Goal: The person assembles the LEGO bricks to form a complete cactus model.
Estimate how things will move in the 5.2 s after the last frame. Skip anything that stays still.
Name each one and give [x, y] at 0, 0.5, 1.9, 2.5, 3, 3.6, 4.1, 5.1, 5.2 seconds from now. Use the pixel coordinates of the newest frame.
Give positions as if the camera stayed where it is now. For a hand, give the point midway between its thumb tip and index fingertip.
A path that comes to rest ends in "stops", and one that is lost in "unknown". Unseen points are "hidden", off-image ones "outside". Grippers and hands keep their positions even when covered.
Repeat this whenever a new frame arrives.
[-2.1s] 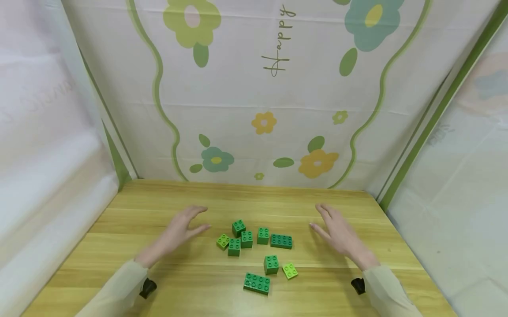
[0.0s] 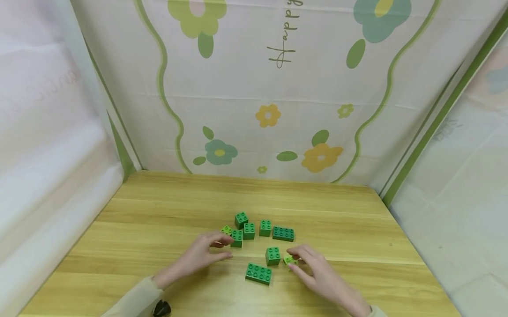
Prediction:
green 2x4 flat brick: [259, 273] [259, 273] [272, 278] [277, 280] [278, 281] [278, 281] [278, 282] [279, 264] [277, 263]
green 2x2 brick: [272, 255] [272, 255] [272, 255] [272, 255] [273, 256] [270, 256] [262, 260] [257, 263] [257, 264]
left hand: [232, 252] [236, 256] [253, 262] [262, 261] [270, 259] [269, 259] [260, 263] [255, 268] [255, 268]
right hand: [288, 262] [277, 277] [281, 284] [280, 286] [281, 287] [280, 286] [280, 286] [281, 267] [280, 266]

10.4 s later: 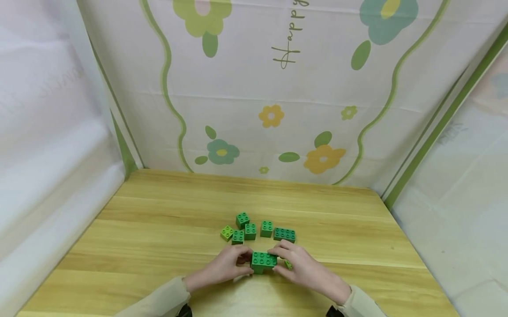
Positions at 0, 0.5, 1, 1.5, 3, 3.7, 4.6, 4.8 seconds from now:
lime 2x2 flat brick: [227, 232] [227, 232] [227, 232] [227, 232] [227, 235] [230, 227] [259, 249] [260, 251]
left hand: [254, 269] [253, 266] [237, 243] [225, 230] [226, 237] [228, 231] [257, 254] [258, 256]

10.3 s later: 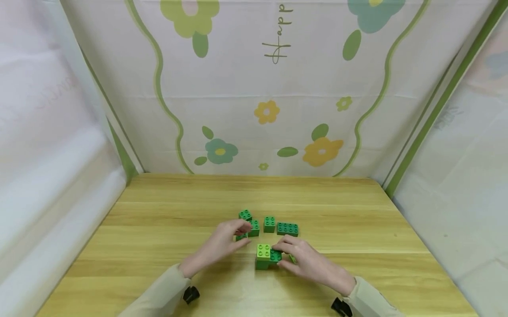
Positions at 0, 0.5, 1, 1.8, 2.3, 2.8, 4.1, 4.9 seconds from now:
dark green 2x4 flat brick: [287, 229] [287, 229] [287, 229] [287, 229] [288, 229] [286, 228] [261, 232] [259, 246]
green 2x2 brick: [269, 225] [269, 225] [269, 225] [275, 210] stops
left hand: [251, 237] [265, 238] [272, 233] [283, 228] [285, 232] [283, 230] [258, 235] [254, 250]

